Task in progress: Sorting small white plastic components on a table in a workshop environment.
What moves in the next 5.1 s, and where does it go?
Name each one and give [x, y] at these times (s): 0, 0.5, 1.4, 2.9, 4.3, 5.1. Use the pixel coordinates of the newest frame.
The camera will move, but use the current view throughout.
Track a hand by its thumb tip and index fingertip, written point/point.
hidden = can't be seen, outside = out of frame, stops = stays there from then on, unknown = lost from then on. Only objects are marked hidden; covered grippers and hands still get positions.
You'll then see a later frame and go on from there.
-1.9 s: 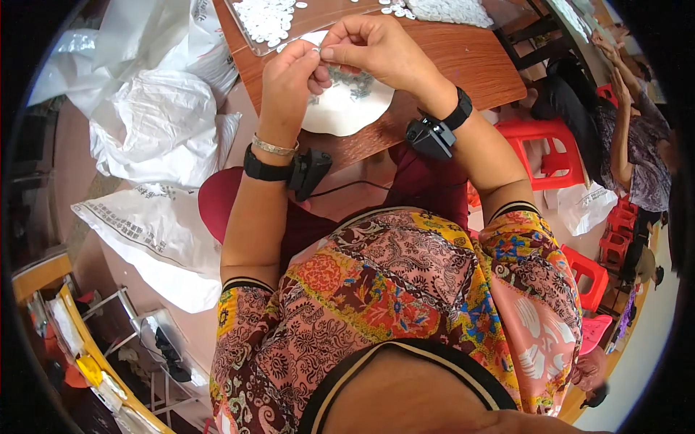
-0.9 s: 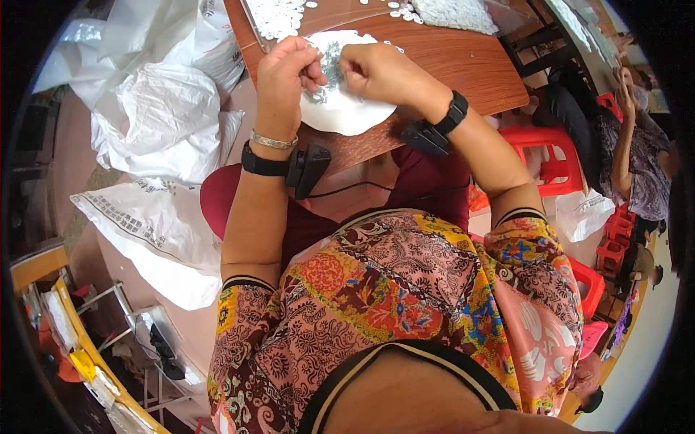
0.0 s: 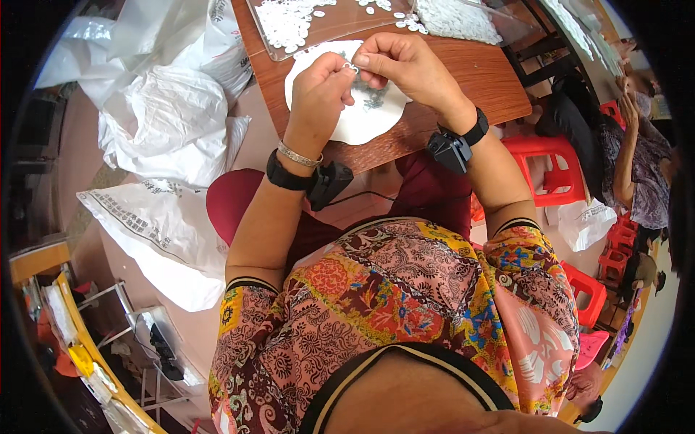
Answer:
small white plastic insert: [351, 67] [353, 70] [326, 62] [353, 69] [361, 79] [362, 81]
left hand: [348, 71]/[352, 81] [350, 74]/[353, 85] [323, 63]/[329, 73] [344, 66]/[354, 75] [358, 79]/[362, 90] [360, 85]/[361, 96]
right hand: [359, 59]/[356, 68] [358, 63]/[361, 72] [414, 68]/[417, 68] [372, 78]/[359, 62] [371, 64]/[383, 79] [366, 74]/[371, 78]

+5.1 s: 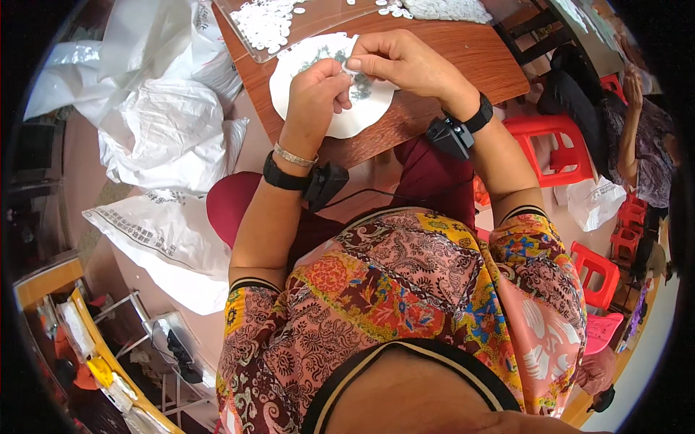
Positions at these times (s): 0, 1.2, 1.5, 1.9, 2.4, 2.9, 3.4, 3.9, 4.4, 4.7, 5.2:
left hand: [345, 77]/[348, 88] [339, 67]/[354, 77] [333, 66]/[350, 76] [332, 69]/[351, 78] [331, 67]/[350, 79] [331, 70]/[348, 83] [331, 71]/[347, 83] [335, 70]/[348, 80] [335, 68]/[350, 79] [326, 69]/[341, 80] [271, 57]/[289, 64]
right hand: [351, 66]/[357, 69] [350, 84]/[348, 58] [346, 82]/[341, 60] [347, 79]/[342, 67] [341, 81]/[346, 67] [346, 79]/[344, 67] [345, 84]/[342, 65] [357, 83]/[342, 61] [355, 81]/[348, 62] [378, 54]/[372, 33] outside

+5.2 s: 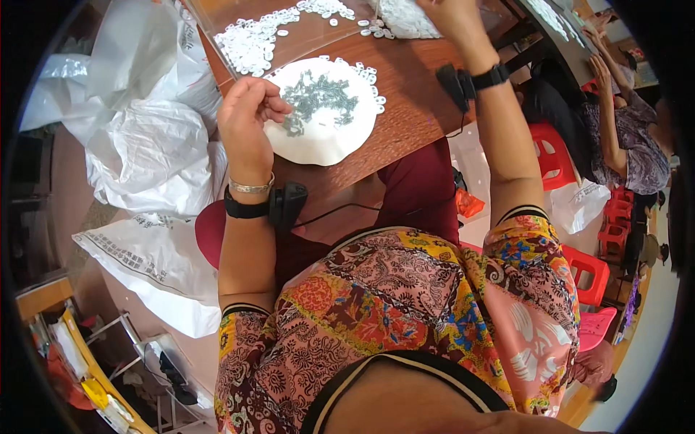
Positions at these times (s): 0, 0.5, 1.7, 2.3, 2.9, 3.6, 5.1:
small white plastic insert: hidden hidden [272, 84] [273, 83] [267, 83] [291, 86] [316, 96]
left hand: [251, 88]/[269, 93] [255, 87]/[272, 94] [267, 83]/[276, 89] [268, 85]/[277, 88] [261, 84]/[270, 88] [290, 88]/[297, 95] [317, 102]/[322, 109]
right hand: outside [368, 70]/[368, 63] [323, 113]/[322, 107] [323, 112]/[327, 111] [338, 119]/[337, 115] [330, 91]/[325, 89] [323, 93]/[335, 102]

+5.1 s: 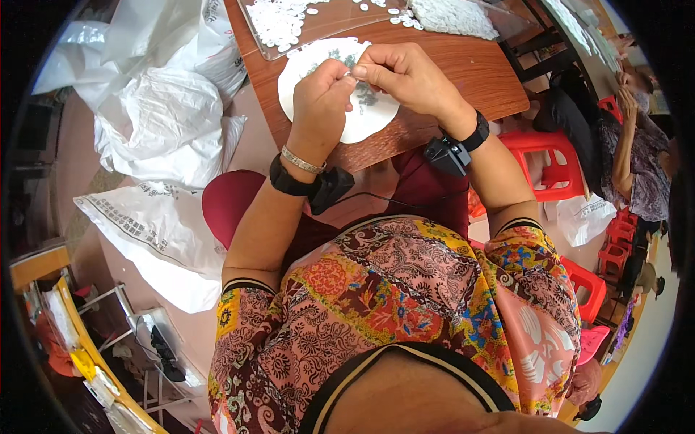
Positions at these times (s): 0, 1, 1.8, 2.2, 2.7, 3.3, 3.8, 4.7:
small white plastic insert: [349, 73] [357, 76] [299, 61] [263, 104] [273, 100] [318, 82] [321, 70] [335, 79]
white oval plastic shell: hidden hidden hidden hidden [374, 70] [333, 76] [334, 65] [354, 64]
left hand: [349, 79]/[352, 86] [355, 78]/[359, 87] [293, 61]/[300, 66] [255, 103]/[262, 106] [266, 97]/[271, 102] [308, 82]/[321, 84] [310, 72]/[327, 74] [331, 80]/[337, 88]
right hand: [356, 70]/[366, 81] [365, 72]/[371, 77] [416, 81]/[415, 75] [389, 71]/[390, 62] [380, 74]/[382, 67] [337, 83]/[327, 72] [343, 75]/[330, 58] [357, 64]/[345, 54]

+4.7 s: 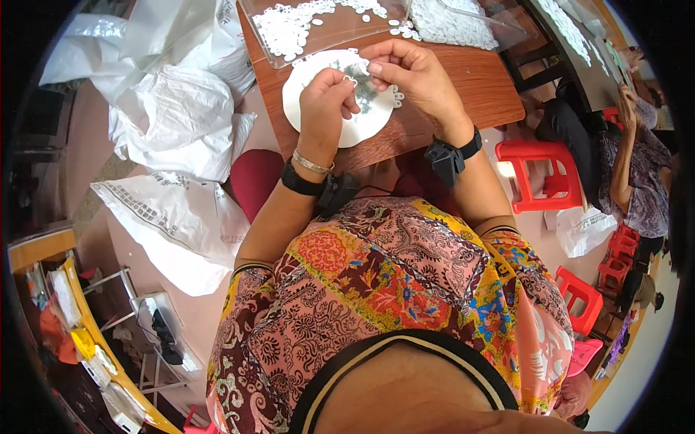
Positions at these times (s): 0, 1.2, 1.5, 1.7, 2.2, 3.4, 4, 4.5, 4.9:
small white plastic insert: [351, 81] [354, 86] [354, 87] [356, 93] [357, 96] hidden hidden hidden hidden
white oval plastic shell: [368, 67] [355, 78] [355, 83] [357, 87] [361, 95] hidden hidden hidden hidden
left hand: [347, 82]/[352, 90] [352, 89]/[356, 98] [348, 90]/[354, 100] [349, 89]/[357, 102] [346, 88]/[359, 98] [295, 101]/[314, 104] [308, 103]/[307, 97] [304, 120]/[307, 121] [291, 120]/[297, 122]
right hand: [372, 67]/[360, 58] [364, 80]/[356, 76] [362, 89]/[353, 78] [363, 95]/[353, 81] [357, 103]/[351, 84] outside [397, 55]/[394, 47] [342, 5]/[319, 0] [368, 20]/[349, 16]

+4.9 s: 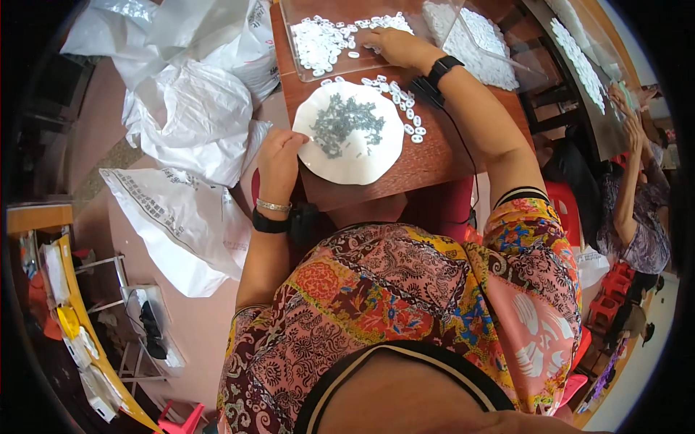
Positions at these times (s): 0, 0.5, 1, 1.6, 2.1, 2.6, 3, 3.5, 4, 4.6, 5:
small white plastic insert: hidden hidden [394, 91] [365, 131] [349, 143] [303, 132] [308, 131] [310, 133] [310, 133] [312, 133] [349, 119]
left hand: [297, 138]/[302, 140] [287, 136]/[292, 139] [304, 123]/[308, 125] [355, 127]/[365, 140] [344, 145]/[348, 153] [295, 134]/[305, 138] [301, 133]/[311, 137] [303, 135]/[313, 139] [303, 135]/[314, 139] [305, 134]/[315, 138] [343, 120]/[351, 129]
right hand: [380, 49]/[362, 43] [405, 94]/[402, 90] [399, 90]/[392, 87] [374, 127]/[364, 123] [359, 146]/[358, 140] [347, 116]/[347, 112] [353, 125]/[352, 122] [349, 126]/[350, 123] [357, 127]/[359, 125] [357, 113]/[356, 112] [374, 100]/[368, 102]

